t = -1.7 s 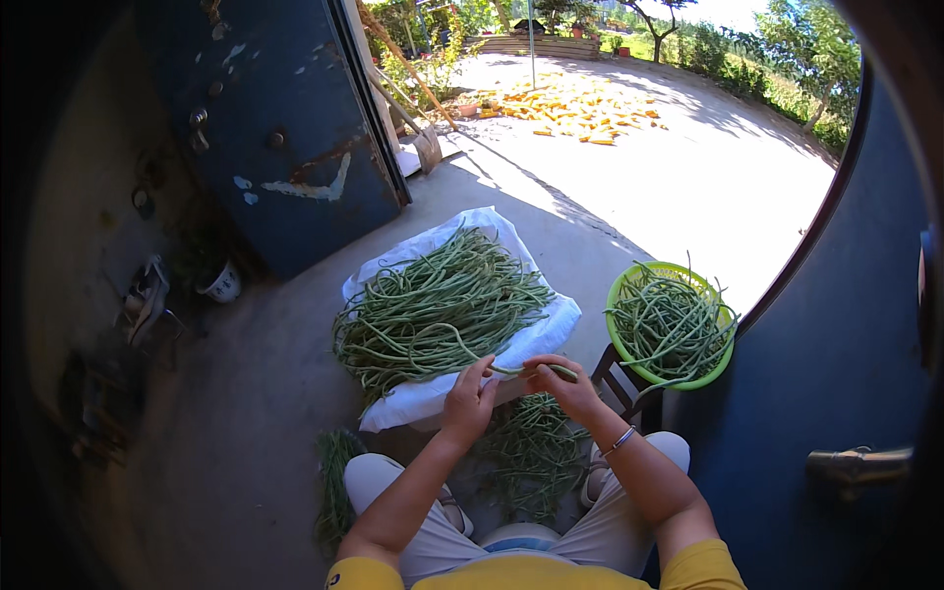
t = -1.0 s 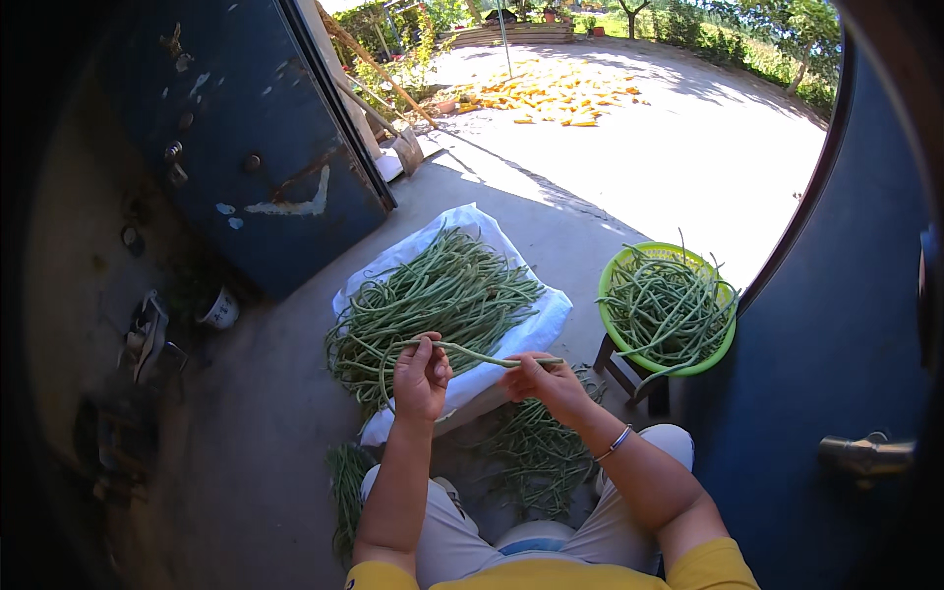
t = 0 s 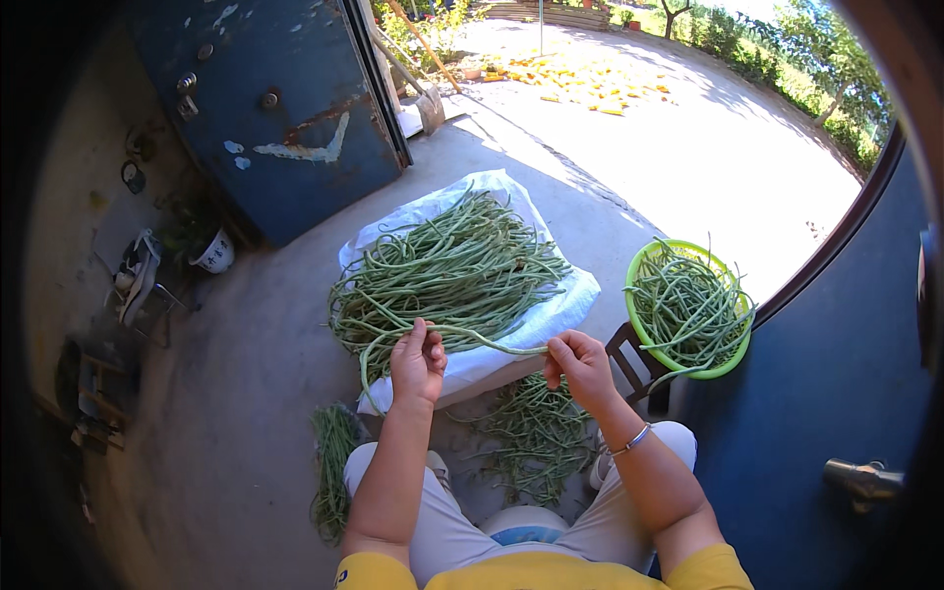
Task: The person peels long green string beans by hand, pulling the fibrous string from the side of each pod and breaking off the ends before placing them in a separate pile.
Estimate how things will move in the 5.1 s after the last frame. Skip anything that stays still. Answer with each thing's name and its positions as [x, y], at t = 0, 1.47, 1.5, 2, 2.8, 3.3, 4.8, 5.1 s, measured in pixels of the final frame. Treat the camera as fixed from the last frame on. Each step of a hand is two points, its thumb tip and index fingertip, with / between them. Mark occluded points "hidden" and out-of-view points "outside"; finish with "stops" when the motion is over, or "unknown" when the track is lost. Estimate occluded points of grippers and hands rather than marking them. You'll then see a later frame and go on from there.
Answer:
long green bean: [450, 330] [496, 336] [496, 336] [494, 332] [514, 395] [524, 382] [516, 394] [513, 390]
left hand: [414, 319]/[427, 327] [436, 328]/[445, 338] [435, 328]/[445, 338] [408, 330]/[411, 334] [471, 359]/[479, 359] [476, 359]/[482, 352] [499, 410]/[505, 407] [492, 400]/[498, 399]
right hand: [553, 341]/[548, 356] [588, 313]/[576, 317] [587, 313]/[575, 317] [591, 313]/[582, 326] [516, 377]/[514, 369] [521, 386]/[522, 391] [529, 395]/[532, 388] [531, 393]/[529, 384]

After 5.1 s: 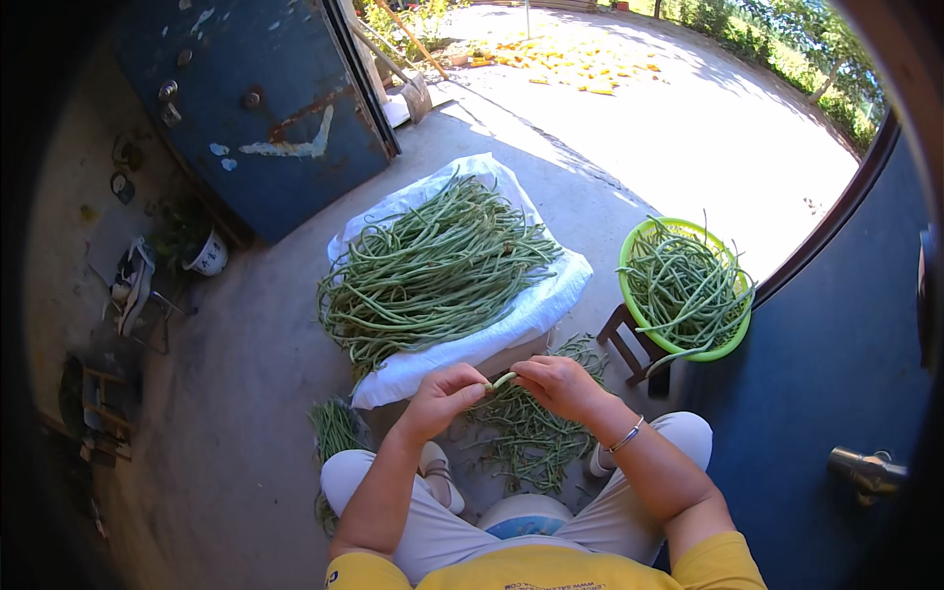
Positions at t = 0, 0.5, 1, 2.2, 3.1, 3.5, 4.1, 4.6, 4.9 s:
long green bean: [503, 379] [502, 380] [546, 333] [473, 329] [447, 346] [486, 367] [495, 375] [486, 361] [480, 360]
left hand: [481, 390]/[487, 389] [480, 382]/[484, 378] [474, 390]/[477, 393] [428, 332]/[434, 329] [448, 336]/[447, 350] [463, 347]/[463, 355] [467, 347]/[475, 346] [470, 348]/[485, 354] [464, 346]/[476, 348]
right hand: [521, 382]/[519, 372] [520, 391]/[513, 384] [571, 321]/[557, 319] [562, 318]/[555, 322] [524, 351]/[524, 348] [500, 377]/[497, 370] [503, 372]/[493, 383] [500, 374]/[495, 387] [501, 377]/[502, 390]

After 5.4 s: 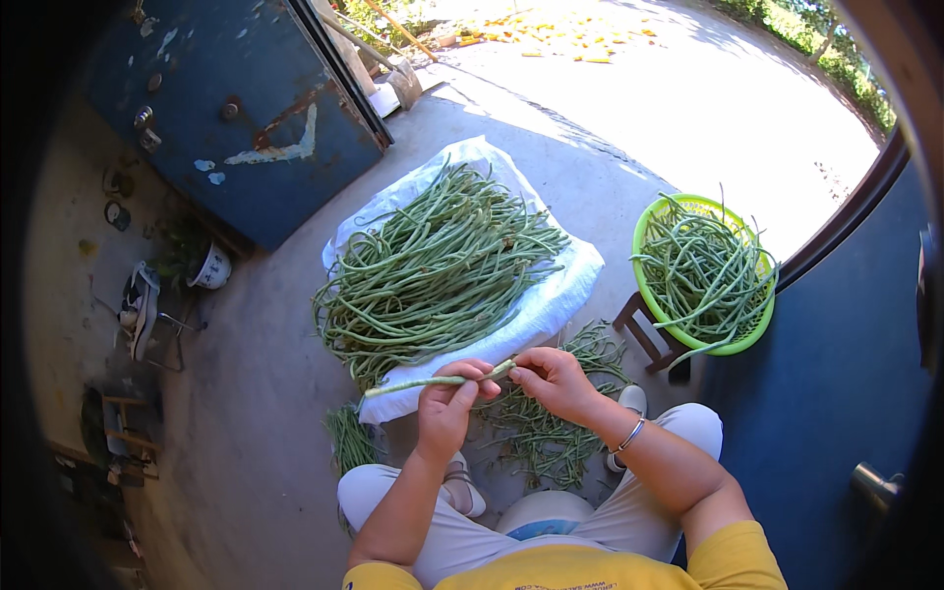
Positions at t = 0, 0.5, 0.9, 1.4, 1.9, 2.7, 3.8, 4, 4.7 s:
long green bean: [479, 378] [501, 404] [506, 394] [480, 377] [466, 370] [548, 349] hidden hidden hidden
left hand: [473, 381]/[478, 375] [493, 382]/[500, 378] [507, 385]/[512, 383] [475, 375]/[484, 371] [459, 368]/[467, 348] [510, 380]/[515, 380] [407, 324]/[400, 325] [366, 320]/[364, 326] [338, 304]/[348, 315]
right hand: [515, 371]/[515, 372] [535, 352]/[520, 359] [537, 352]/[525, 353] [520, 383]/[526, 374] [543, 334]/[538, 343] [564, 318]/[560, 328] [632, 265]/[618, 265] [628, 266]/[614, 268] [599, 277]/[589, 281]

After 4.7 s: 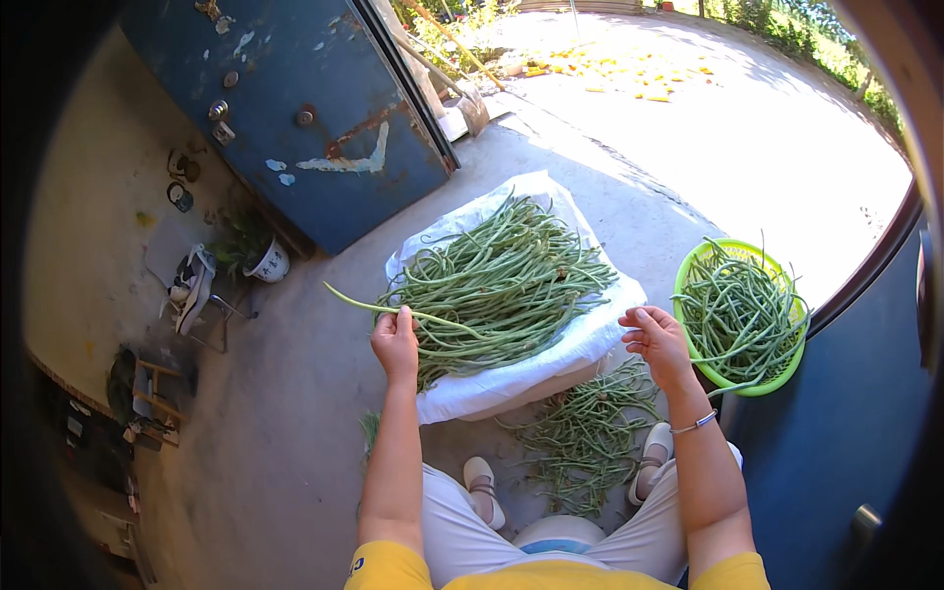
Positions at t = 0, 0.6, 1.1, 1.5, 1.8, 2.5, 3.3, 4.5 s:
long green bean: [428, 317] [492, 341] [510, 352] [520, 351] [539, 347] [534, 353] [594, 369] [564, 395]
left hand: [403, 309]/[411, 320] [418, 332]/[431, 332] [432, 354]/[441, 352] [439, 354]/[446, 353] [426, 346]/[437, 344] [442, 350]/[451, 352] [470, 362]/[467, 367] [482, 387]/[485, 387]
right hand: [641, 310]/[631, 314] [555, 346]/[542, 324] [613, 339]/[597, 338] [616, 337]/[602, 336] [640, 324]/[630, 333] [650, 319]/[643, 332] [652, 317]/[642, 324] [562, 348]/[545, 354]

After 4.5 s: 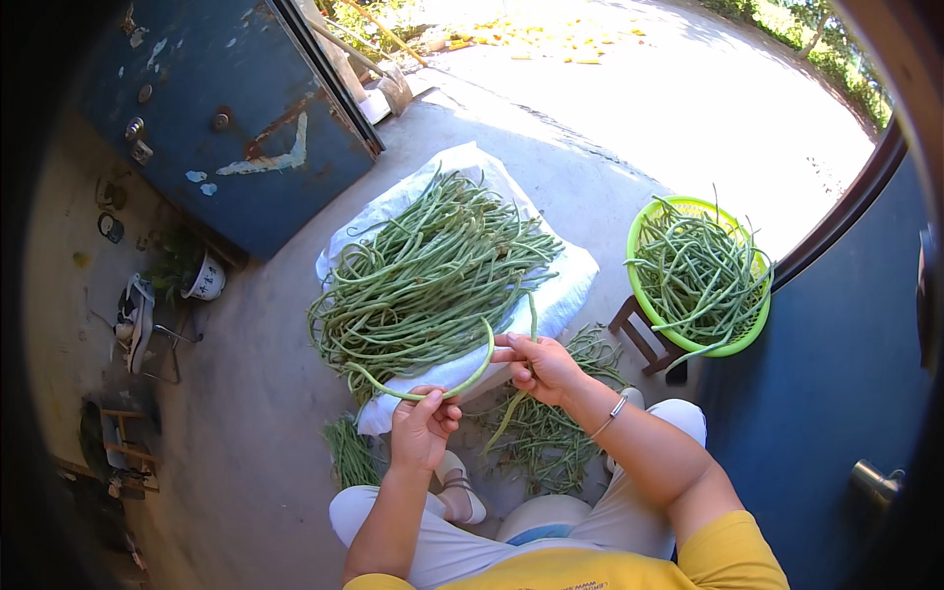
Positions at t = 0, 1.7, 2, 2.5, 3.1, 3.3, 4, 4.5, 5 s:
long green bean: [524, 383] [580, 321] [582, 319] [549, 383] [565, 344] [563, 341] [556, 368] [542, 379] [564, 385]
long green bean: [454, 392] [485, 361] [489, 368] [499, 385] [491, 434] [497, 433] [506, 440] [494, 423] [518, 437]
left hand: [433, 391]/[437, 390] [477, 370]/[466, 358] [486, 378]/[480, 368] [498, 389]/[501, 383] [496, 380]/[506, 387] [512, 389]/[519, 396] [515, 422]/[506, 422] [485, 372]/[490, 369] [484, 366]/[491, 377]
right hand: [514, 333]/[496, 341] [550, 318]/[540, 325] [554, 316]/[542, 322] [548, 316]/[545, 330] [539, 331]/[541, 346] [532, 340]/[536, 353] [535, 345]/[538, 360] [515, 400]/[517, 403] [526, 395]/[512, 390]

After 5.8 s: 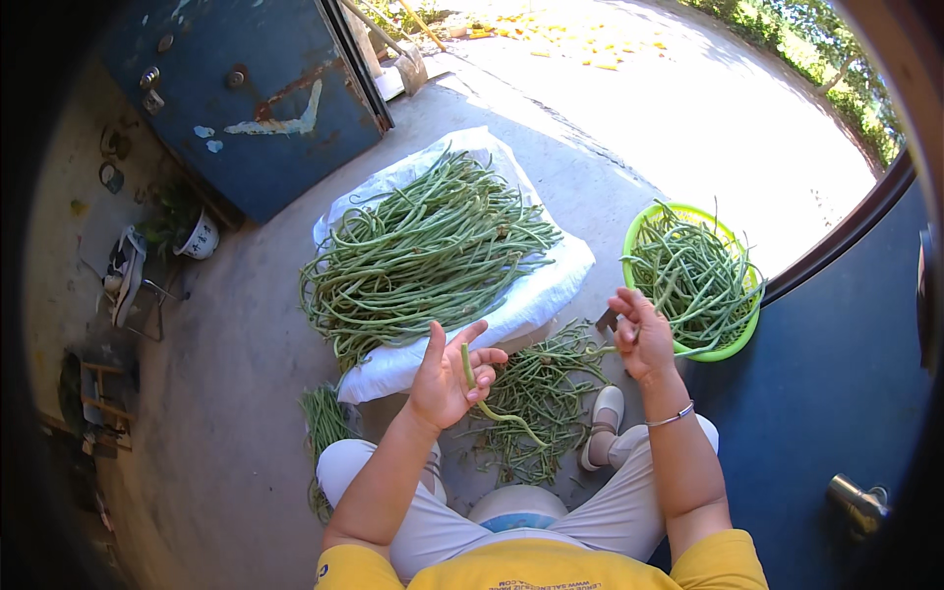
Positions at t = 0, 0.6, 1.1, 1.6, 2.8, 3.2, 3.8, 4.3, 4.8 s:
long green bean: [617, 347] [541, 334] [536, 331] [641, 292] [637, 288] [648, 282] [618, 288] [586, 285] [568, 283]
long green bean: [493, 413] [513, 348] [559, 320] [548, 324] [568, 336] [565, 328] [594, 325] [564, 345] [540, 356]
long green bean: hidden hidden hidden hidden hidden hidden hidden [419, 293] [482, 310]
left hand: [427, 320]/[490, 328] [476, 349]/[494, 345] [476, 388]/[490, 388] [454, 376]/[470, 373] [470, 381]/[466, 380] [465, 374]/[476, 376] [407, 300]/[405, 296] [412, 300]/[409, 295] [477, 346]/[470, 332]
right hand: [637, 297]/[622, 299] [516, 340]/[510, 342] [609, 279]/[604, 278] [620, 270]/[621, 276] [616, 271]/[609, 289] [649, 262]/[637, 272] [610, 264]/[595, 275] [559, 281]/[550, 293] [538, 292]/[526, 296]

